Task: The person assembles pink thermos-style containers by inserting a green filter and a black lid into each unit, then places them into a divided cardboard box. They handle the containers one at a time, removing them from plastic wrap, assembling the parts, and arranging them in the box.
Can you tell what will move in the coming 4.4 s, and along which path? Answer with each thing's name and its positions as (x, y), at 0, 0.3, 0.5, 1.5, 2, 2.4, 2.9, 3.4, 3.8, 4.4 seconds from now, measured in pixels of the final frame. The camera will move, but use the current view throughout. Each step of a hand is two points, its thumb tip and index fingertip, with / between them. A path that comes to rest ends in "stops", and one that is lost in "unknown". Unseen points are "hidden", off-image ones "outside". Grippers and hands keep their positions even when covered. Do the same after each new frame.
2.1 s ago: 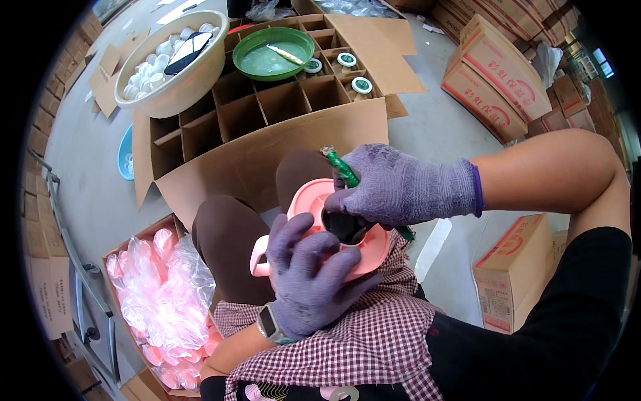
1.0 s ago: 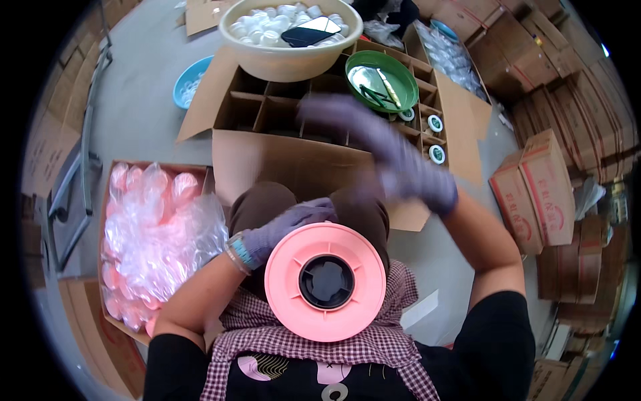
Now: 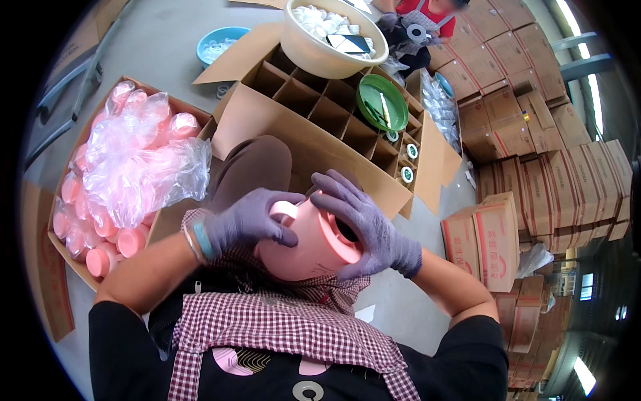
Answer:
pink thermos with handle: (306, 244) (315, 227) (312, 212) (319, 227) (327, 244) (319, 204) (310, 206) stops
green-handled pliers: (375, 113) (375, 113) (375, 113) (374, 234) (359, 231) (368, 181) (374, 139) (378, 113) stops
clear plastic bag: hidden hidden hidden hidden hidden hidden hidden (125, 175) (125, 165) (388, 101)
left hand: (293, 248)/(302, 206) (310, 243)/(291, 193) (304, 226)/(287, 184) (286, 231)/(308, 202) (306, 259)/(312, 211) (303, 224)/(299, 191) (101, 240)/(99, 252) (104, 210)/(107, 208) (56, 193)/(79, 158) (268, 69)/(263, 7)
right hand: (347, 283)/(321, 201) (345, 251)/(334, 188) (340, 218)/(328, 170) (377, 236)/(373, 218) (365, 240)/(372, 229) (404, 115)/(403, 114) (401, 156)/(400, 148) (396, 171)/(390, 162) (213, 182)/(242, 107) (455, 152)/(472, 123)

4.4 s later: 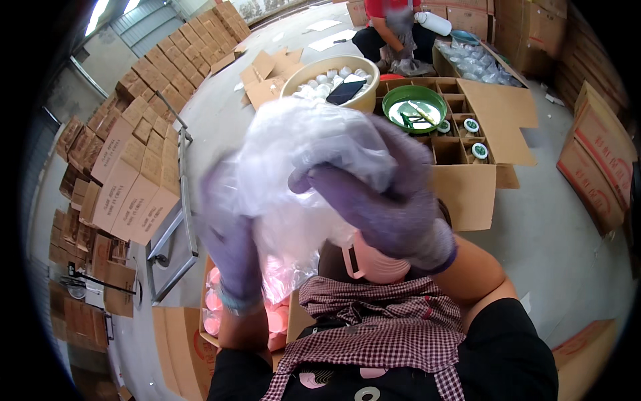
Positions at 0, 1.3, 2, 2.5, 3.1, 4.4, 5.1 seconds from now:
pink thermos with handle: (379, 259) (355, 254) (351, 247) (375, 234) (355, 229) (242, 352) (256, 339)
clear plastic bag: (295, 170) (386, 220) (340, 225) (371, 228) (323, 208) (262, 353) (279, 355)
crumpled clear plastic bag: hidden (425, 177) (425, 177) (425, 177) (420, 179) (276, 212) (276, 212)
left hand: (243, 203)/(224, 170) (323, 283)/(321, 274) (330, 310)/(337, 282) (331, 307)/(332, 287) (285, 249)/(296, 233) (244, 352)/(242, 358) (274, 352)/(269, 347)
right hand: (312, 181)/(313, 147) (426, 292)/(415, 279) (362, 288)/(378, 220) (417, 248)/(425, 211) (389, 233)/(385, 194) (313, 251)/(304, 242) (317, 252)/(309, 245)

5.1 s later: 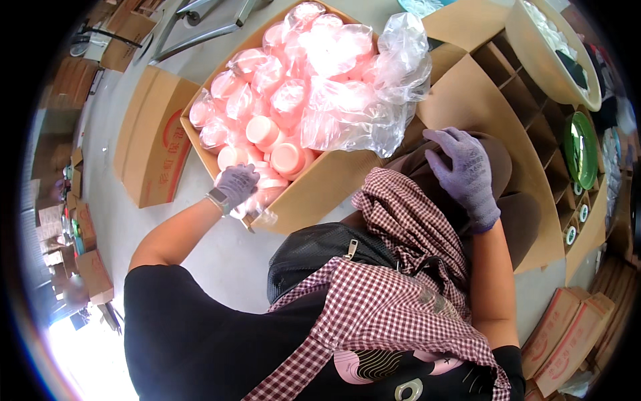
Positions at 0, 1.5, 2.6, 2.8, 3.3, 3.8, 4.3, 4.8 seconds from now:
pink thermos with handle: (234, 159) (249, 160) (487, 220) (515, 197) (450, 75) (530, 142) (527, 185) (549, 204)
pink cup lid: (230, 157) hidden (526, 252) (514, 245) (585, 149) stops
pink base ring with black plug: hidden hidden (460, 194) (513, 141) (506, 117) (497, 91) (522, 125) (552, 156)
left hand: (254, 190)/(253, 180) (250, 151)/(234, 130) (401, 269)/(442, 181) (478, 192)/(468, 114) (377, 30)/(396, 30) (450, 61)/(448, 55) (474, 93)/(476, 92) (525, 135)/(521, 115)
right hand: (432, 153)/(431, 135) (434, 150)/(433, 134) (537, 265)/(532, 254) (530, 263)/(532, 243) (580, 149)/(603, 144) (557, 205)/(580, 177) (531, 251)/(566, 215) (558, 256)/(550, 226)

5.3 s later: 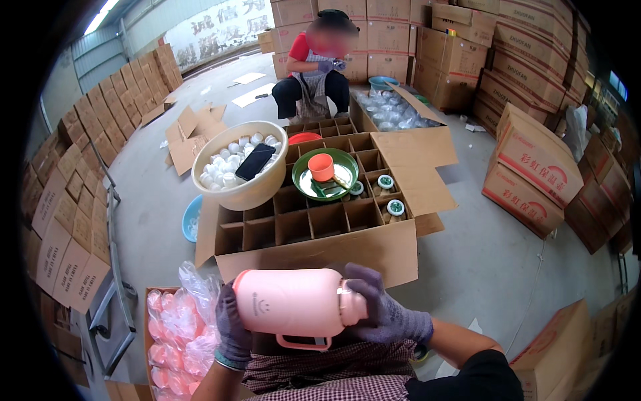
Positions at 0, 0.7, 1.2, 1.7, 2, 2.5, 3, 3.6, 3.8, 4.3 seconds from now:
pink thermos with handle: (295, 303) (432, 243) (438, 254) (442, 255) (455, 257) (394, 280) (322, 332) (298, 329) (275, 349) (272, 371)
pink base ring with black plug: (238, 300) (267, 226) (255, 231) stops
silver glass thermos liner: (395, 211) (395, 211) (395, 211) (396, 212) (396, 203) (305, 320) (296, 325) (288, 330) (286, 331) (281, 357)
left hand: (242, 292)/(246, 281) (284, 240)/(277, 223) (273, 239)/(259, 221) (396, 220)/(389, 203) (394, 209)/(387, 189) (304, 342)/(275, 255) (280, 384)/(271, 366) (283, 331)/(273, 306) (282, 340)/(281, 316) (276, 353)/(273, 325)
right hand: (348, 326)/(349, 278) (477, 262)/(466, 258) (478, 271)/(468, 266) (482, 275)/(472, 269) (494, 279)/(484, 272) (463, 256)/(450, 244) (355, 288)/(348, 281) (325, 354)/(346, 269) (274, 383)/(269, 297) outside/(251, 331)

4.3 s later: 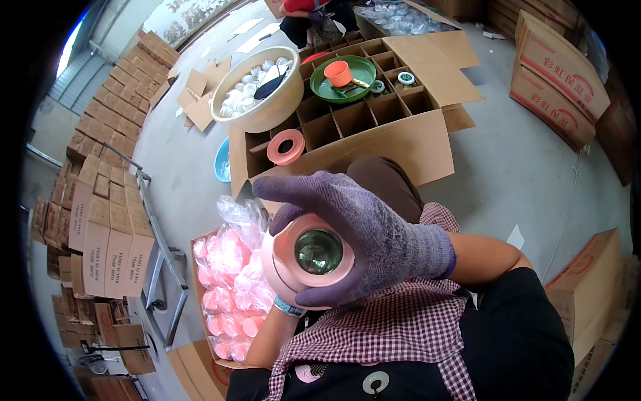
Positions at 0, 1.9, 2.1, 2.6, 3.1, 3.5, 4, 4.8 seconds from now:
pink thermos with handle: (306, 261) (249, 242) (250, 240) (245, 234) (261, 235) (268, 235) (262, 228) (339, 216)
silver glass thermos liner: (319, 251) hidden hidden hidden hidden (273, 224) (289, 218) (329, 205)
white stopper: hidden hidden hidden hidden (251, 101) (220, 133) (279, 198) hidden
right hand: (301, 296)/(265, 180) (260, 268)/(246, 250) (262, 271)/(245, 251) (259, 257)/(247, 238) (254, 100)/(245, 99) (229, 137)/(223, 118) (307, 211)/(277, 198) (296, 149)/(291, 139)

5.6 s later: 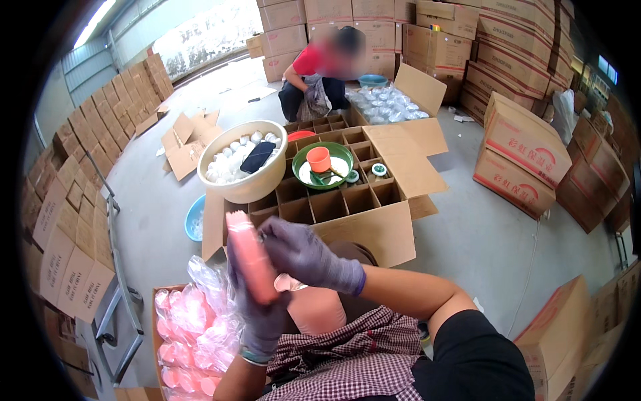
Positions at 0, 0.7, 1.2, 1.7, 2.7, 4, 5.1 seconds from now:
pink thermos with handle: (316, 309) (316, 309) (316, 309) (316, 309) (310, 299) (304, 303) (308, 316)
pink base ring with black plug: (251, 257) (252, 272) (267, 265) (281, 252) (299, 269) (298, 278) (314, 291)
left hand: (289, 283)/(253, 251) (259, 299)/(253, 248) (308, 294)/(267, 251) (312, 298)/(306, 266) (294, 278)/(296, 265) (274, 281)/(276, 265) (307, 329)/(293, 282)
right hand: (259, 259)/(249, 237) (259, 273)/(254, 242) (274, 268)/(268, 247) (279, 272)/(259, 248) (311, 268)/(303, 260) (339, 287)/(319, 291) (327, 305)/(304, 290)

